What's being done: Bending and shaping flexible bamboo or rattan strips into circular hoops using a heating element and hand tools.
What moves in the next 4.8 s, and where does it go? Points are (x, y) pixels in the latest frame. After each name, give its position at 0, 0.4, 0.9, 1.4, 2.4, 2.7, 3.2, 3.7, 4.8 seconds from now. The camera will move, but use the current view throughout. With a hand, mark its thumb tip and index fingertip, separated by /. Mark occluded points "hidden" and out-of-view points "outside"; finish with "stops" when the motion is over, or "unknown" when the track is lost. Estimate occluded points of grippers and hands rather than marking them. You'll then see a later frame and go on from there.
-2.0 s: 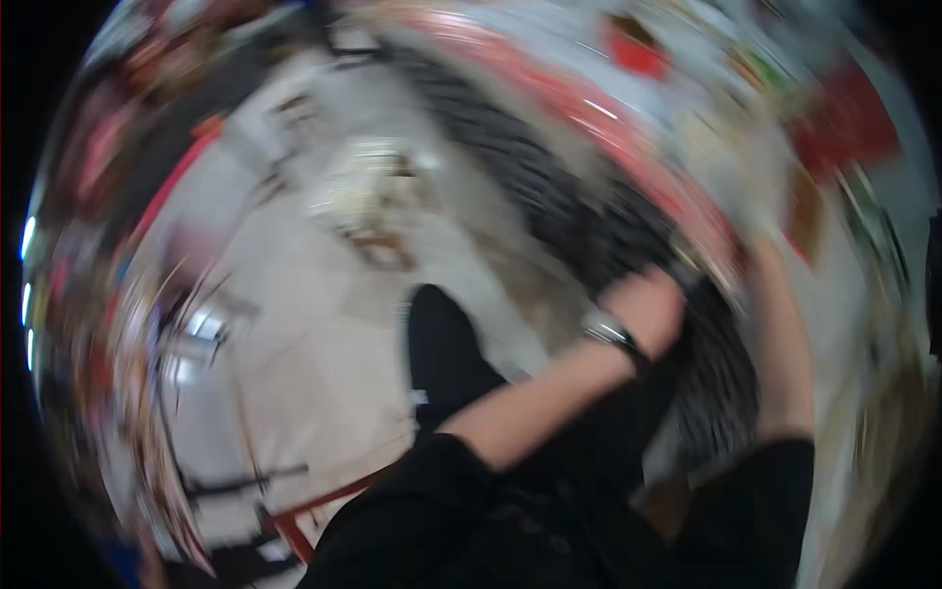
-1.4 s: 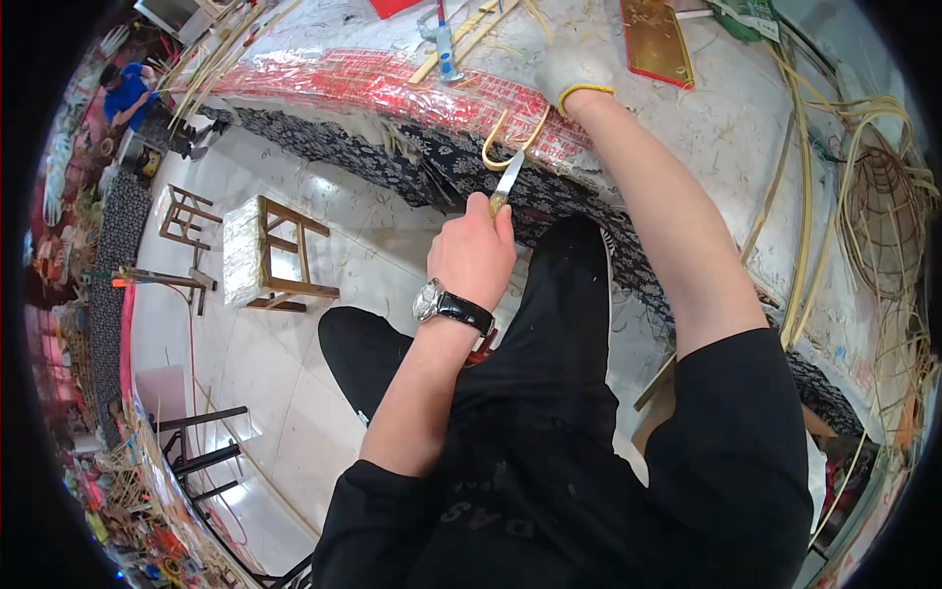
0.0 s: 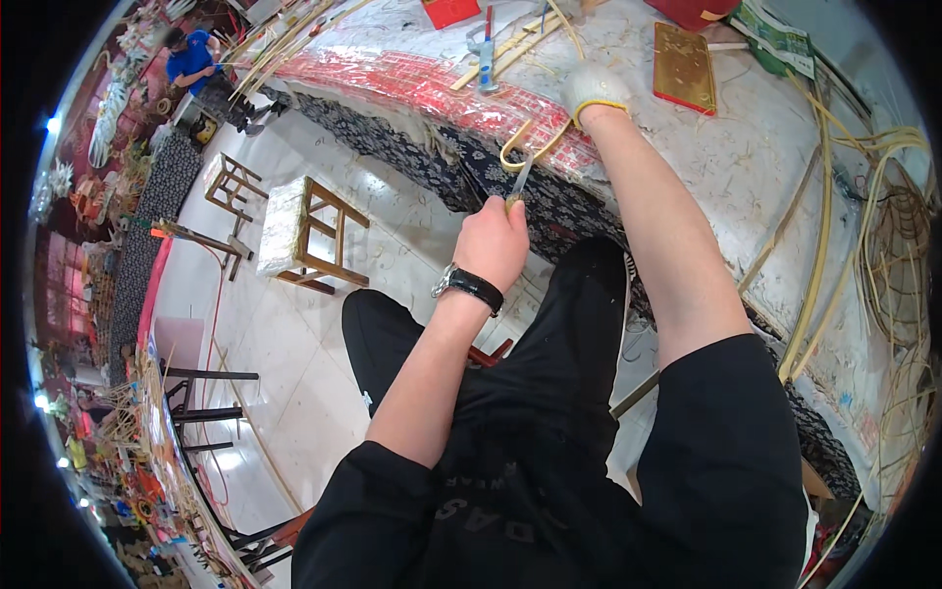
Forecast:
small knife: (517, 188) (511, 179) (498, 172) (488, 170) (486, 153) (492, 149) stops
hooked bamboo strip: (577, 100) (581, 94) (583, 88) (585, 92) (593, 108) stops
left hand: (519, 202)/(504, 217) (514, 190)/(497, 208) (498, 190)/(480, 198) (482, 187)/(467, 193) (471, 161)/(460, 156) (473, 155)/(466, 150) (480, 150)/(475, 143) (481, 147)/(478, 140) (477, 152)/(473, 146)
right hand: (572, 80)/(576, 82) (573, 79)/(577, 81) (572, 78)/(576, 80) (574, 79)/(578, 82) (592, 94)/(599, 95) (594, 95)/(602, 96) (595, 94)/(604, 95) (597, 97)/(605, 96) (595, 95)/(602, 85)

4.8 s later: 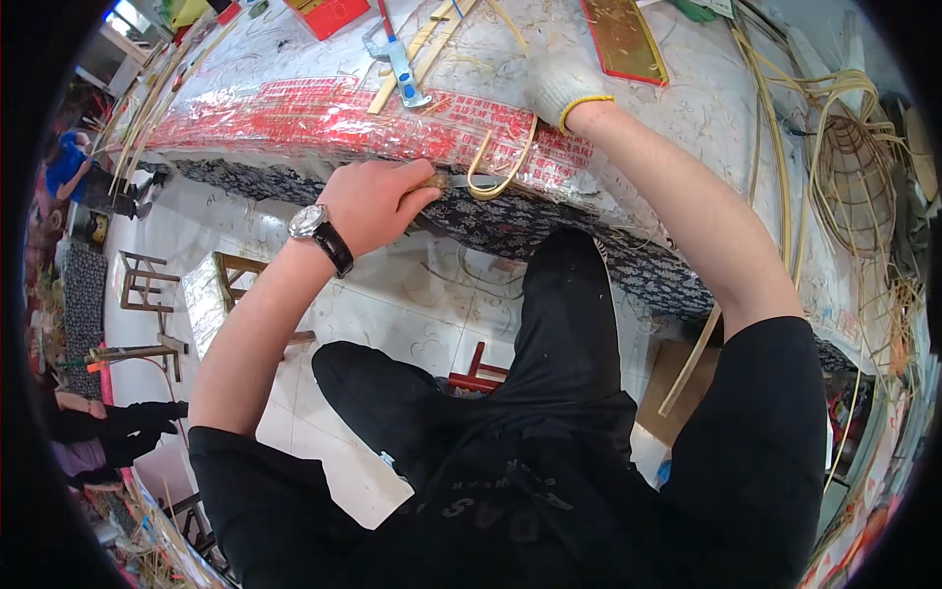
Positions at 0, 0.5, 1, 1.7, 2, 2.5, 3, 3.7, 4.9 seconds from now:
small knife: (452, 181) (449, 174) (449, 172) (448, 177) (444, 175) (456, 157) (468, 146) (447, 119) (469, 196)
hooked bamboo strip: (536, 100) (537, 102) (536, 103) (537, 103) (537, 103) (533, 103) (534, 102) (530, 102) (533, 233)
left hand: (432, 192)/(421, 184) (429, 185)/(420, 177) (431, 184)/(420, 177) (426, 192)/(414, 184) (428, 187)/(418, 178) (441, 171)/(435, 157) (453, 154)/(441, 147) (433, 138)/(422, 131) (504, 248)/(502, 202)
right hand: (535, 85)/(538, 71) (535, 87)/(538, 76) (533, 86)/(538, 83) (536, 83)/(539, 74) (534, 85)/(538, 76) (532, 85)/(538, 74) (531, 84)/(535, 82) (523, 83)/(527, 81) (506, 269)/(482, 223)

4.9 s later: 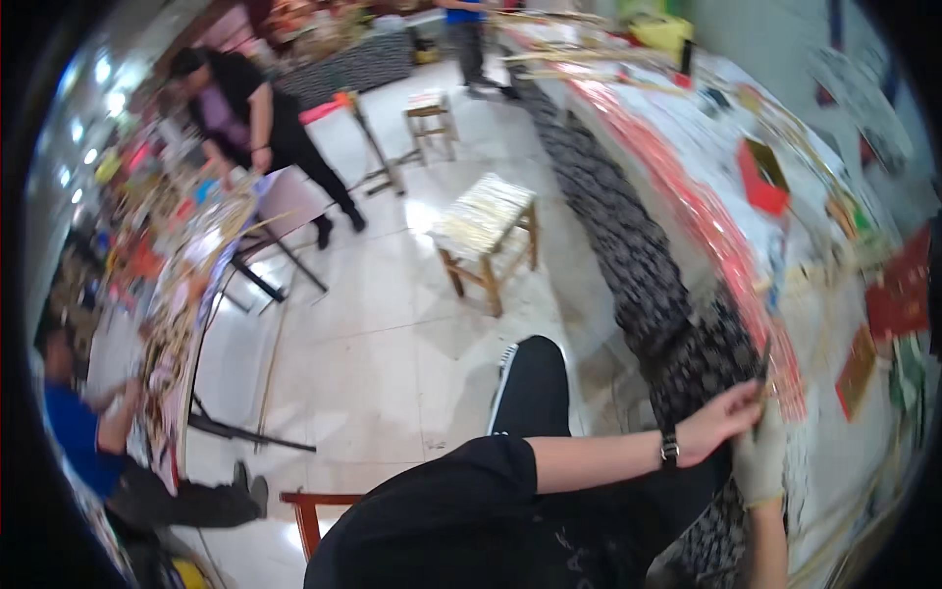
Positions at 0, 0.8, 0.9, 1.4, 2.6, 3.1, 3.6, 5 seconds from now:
small knife: (764, 371) (887, 369) (906, 367) hidden (702, 219) hidden hidden (771, 364)
hooked bamboo strip: (771, 412) (904, 309) (918, 291) (911, 325) (491, 202) (582, 240) (633, 308) (754, 372)
left hand: (752, 407)/(763, 388) (629, 416)/(641, 398) (627, 407)/(641, 384) (772, 354)/(789, 302) (494, 281)/(505, 298) (558, 302)/(568, 316) (612, 368)/(614, 370) (747, 377)/(739, 397)
right hand: (746, 417)/(758, 388) (908, 330)/(916, 302) unknown

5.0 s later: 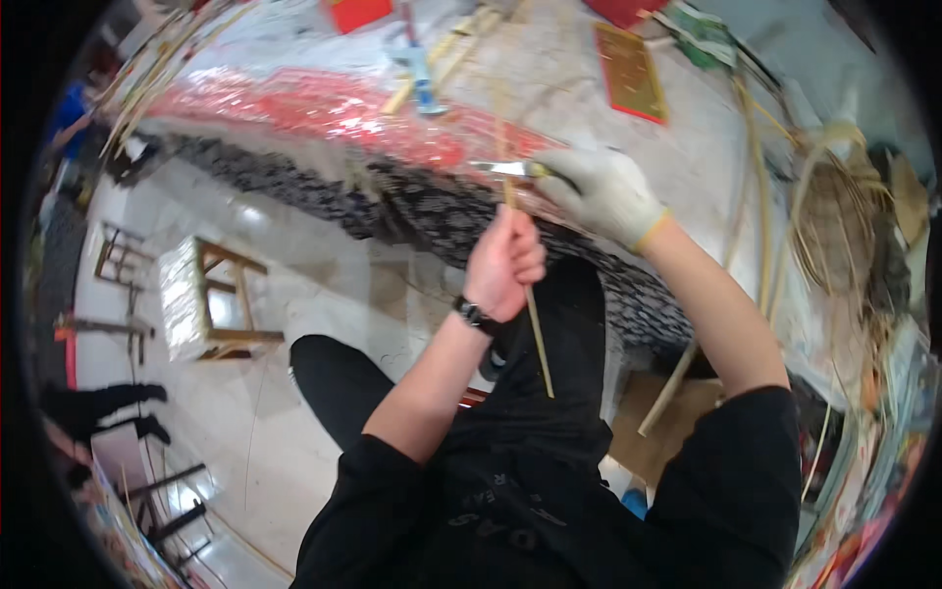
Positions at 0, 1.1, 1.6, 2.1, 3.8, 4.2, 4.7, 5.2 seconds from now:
small knife: (523, 169) (532, 170) (539, 178) (538, 176) (543, 105) (556, 88) (562, 75) (570, 73)
hooked bamboo strip: (509, 194) (520, 202) (521, 208) (523, 214) (527, 240) (523, 240) (525, 240) (510, 236)
right hand: (549, 185)/(550, 172) (557, 184)/(552, 164) (568, 192)/(559, 174) (562, 192)/(557, 174) (550, 121)/(553, 109) (561, 99)/(585, 91) (559, 90)/(571, 91) (564, 79)/(575, 88)

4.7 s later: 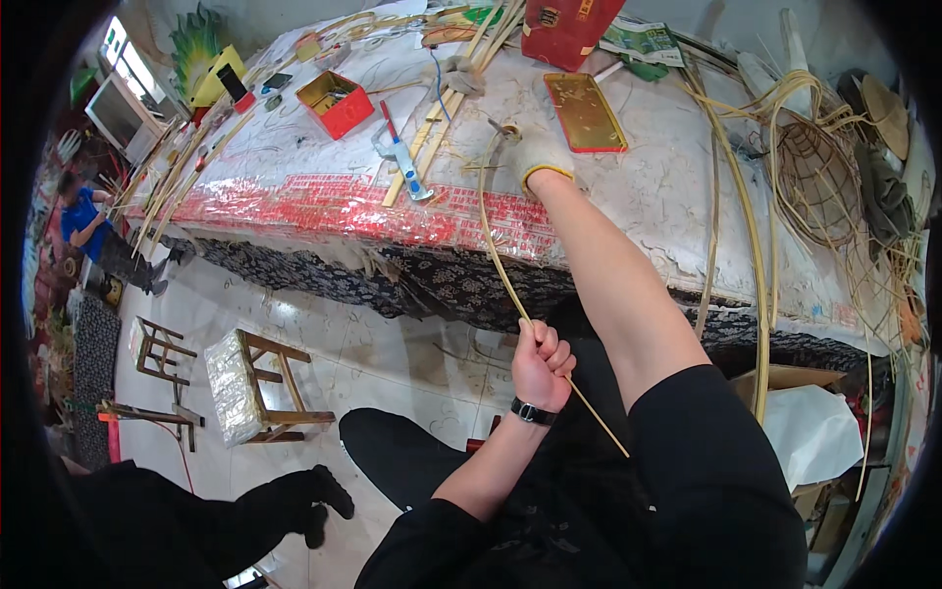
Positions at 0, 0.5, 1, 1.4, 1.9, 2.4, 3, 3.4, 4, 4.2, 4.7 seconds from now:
small knife: (508, 134) (516, 129) (500, 61) (441, 78) (373, 73) (284, 281) (326, 387) (341, 385) (345, 376) (349, 374) (338, 355)
hooked bamboo strip: (508, 287) (496, 287) (419, 293) (322, 260) (331, 288) (305, 403) (320, 407) (334, 405) (347, 402) (348, 402) (342, 395)
left hand: (518, 316)/(537, 339) (515, 327)/(534, 350) (465, 361)/(485, 382) (404, 380)/(425, 396) (392, 405)/(411, 414) (304, 438)/(315, 388) (321, 428)/(345, 417) (334, 427)/(356, 418) (350, 431)/(371, 422) stops
right hand: (508, 148)/(520, 145) (511, 136)/(526, 140) (502, 77)/(483, 82) (487, 135)/(483, 119) (356, 131)/(351, 145) (287, 327)/(272, 306) (342, 390)/(313, 331) (358, 397)/(327, 341) (372, 391)/(343, 346) (373, 392)/(347, 352) (358, 380)/(338, 346)

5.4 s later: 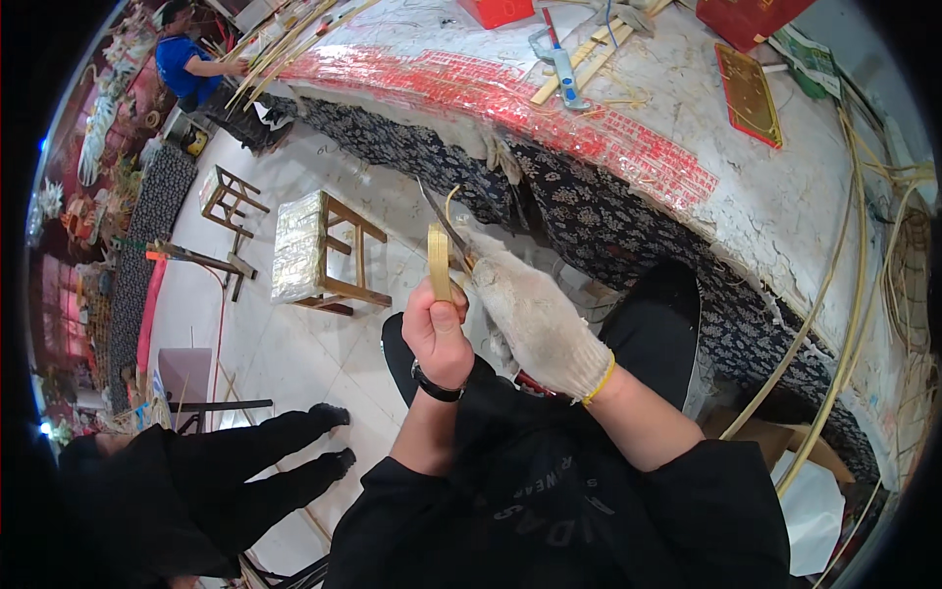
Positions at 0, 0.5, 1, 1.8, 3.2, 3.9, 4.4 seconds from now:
small knife: (458, 244) (500, 226) (592, 149) (567, 22) outside (671, 149) (670, 151)
hooked bamboo strip: (440, 272) (430, 261) (368, 244) (362, 228) (430, 213) (530, 217) (548, 224)
left hand: (437, 304)/(455, 302) (428, 289)/(448, 283) (346, 190)/(369, 164) (334, 90)/(367, 62) (391, 145)/(423, 134) (537, 205)/(540, 226) (552, 214)/(555, 233)
right hand: (480, 283)/(464, 245) (492, 246)/(471, 235) (541, 175)/(535, 147) (480, 60)/(465, 71) outside/(469, 11) (695, 162)/(693, 145) (680, 164)/(693, 126)

